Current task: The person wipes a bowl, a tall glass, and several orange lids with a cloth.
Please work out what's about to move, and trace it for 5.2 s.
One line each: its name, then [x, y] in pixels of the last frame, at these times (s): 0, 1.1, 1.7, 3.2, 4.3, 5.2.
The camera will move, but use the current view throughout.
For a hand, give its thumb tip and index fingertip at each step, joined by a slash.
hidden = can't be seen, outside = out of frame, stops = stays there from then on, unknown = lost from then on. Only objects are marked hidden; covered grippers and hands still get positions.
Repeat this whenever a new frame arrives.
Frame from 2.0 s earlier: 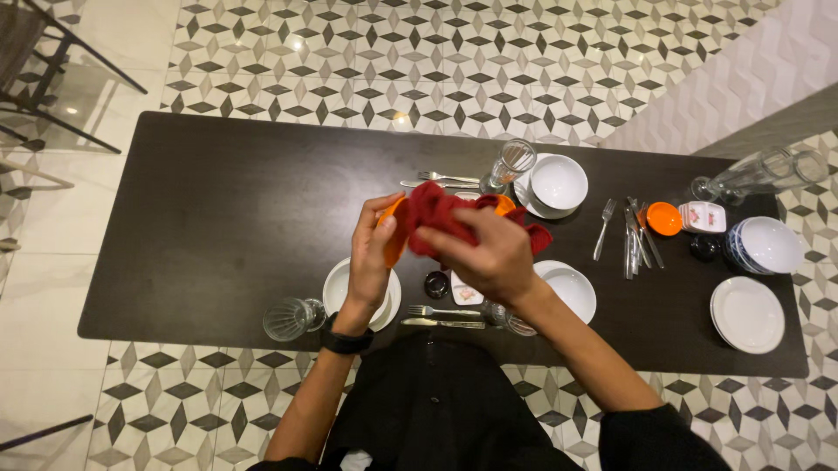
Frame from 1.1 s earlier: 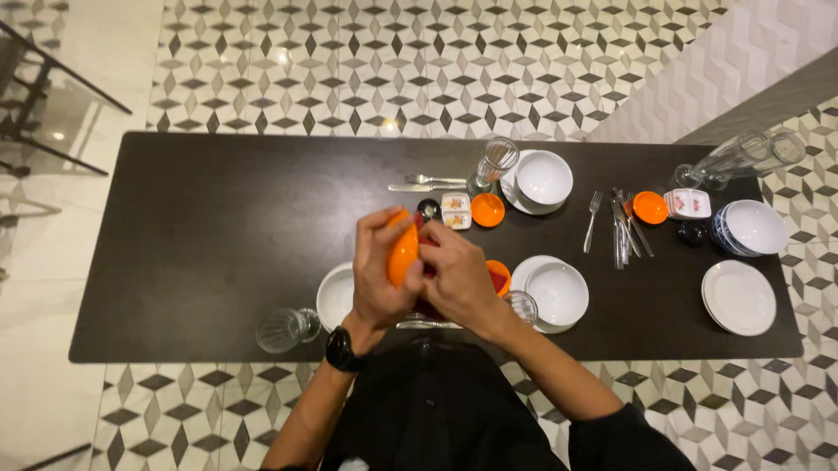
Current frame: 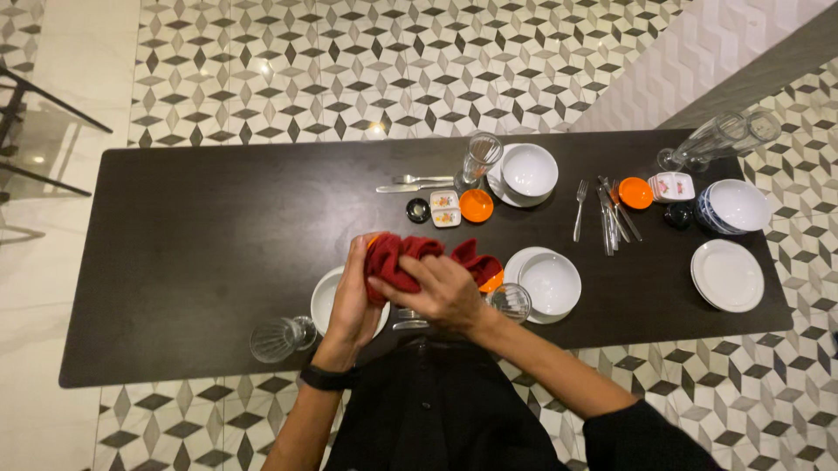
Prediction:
small orange bowl: [373, 245] [381, 256] [388, 249] [422, 239] hidden [422, 247]
red cloth: [412, 262] [427, 258] [438, 251] [426, 298] [434, 258] [465, 273]
left hand: [354, 242]/[384, 235] [360, 230]/[391, 220] [394, 240]/[404, 236] [440, 250]/[428, 217] [405, 229]/[412, 229] [382, 222]/[409, 208]
right hand: [402, 288]/[371, 277] [429, 285]/[416, 255] [424, 265]/[399, 247] [423, 263]/[428, 243] [421, 273]/[409, 247] [474, 254]/[471, 229]

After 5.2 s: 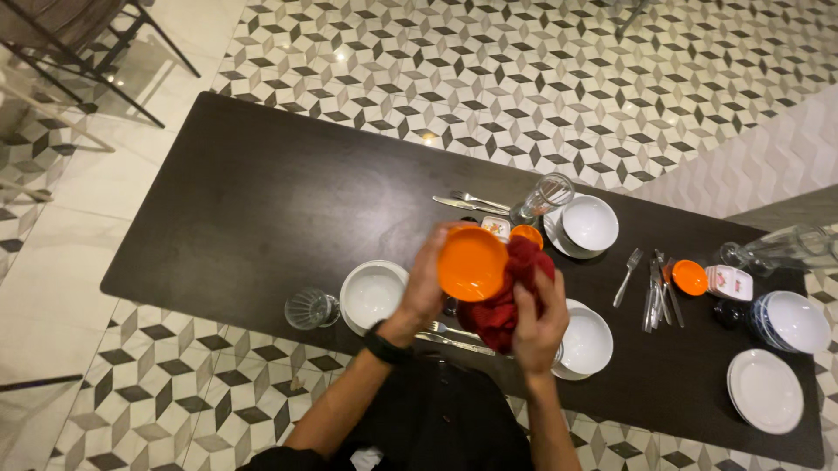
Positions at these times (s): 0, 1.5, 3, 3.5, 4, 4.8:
small orange bowl: [471, 263] [370, 253] [286, 268] [246, 241] [262, 244] [260, 242]
red cloth: [504, 301] [406, 298] [294, 260] [274, 286] [252, 286] [297, 281]
left hand: [441, 229]/[469, 223] [361, 261]/[385, 219] [277, 258]/[321, 249] [196, 227]/[279, 202] [210, 242]/[287, 202] [237, 232]/[276, 198]
right hand: [520, 285]/[522, 261] [415, 273]/[409, 255] [301, 259]/[290, 228] [279, 281]/[288, 264] [252, 301]/[239, 262] [305, 269]/[314, 250]

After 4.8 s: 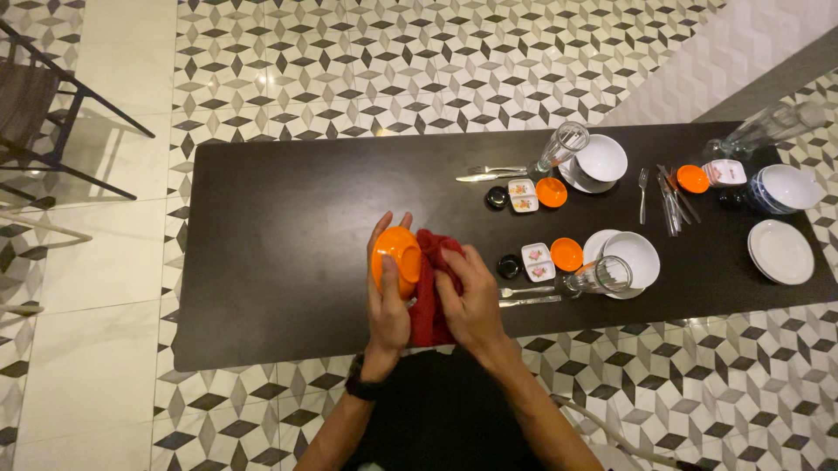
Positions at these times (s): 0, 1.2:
small orange bowl: [397, 260] [551, 266]
red cloth: [433, 285] [572, 235]
left hand: [383, 257]/[388, 216] [576, 262]/[554, 229]
right hand: [437, 272]/[437, 253] [568, 250]/[562, 225]

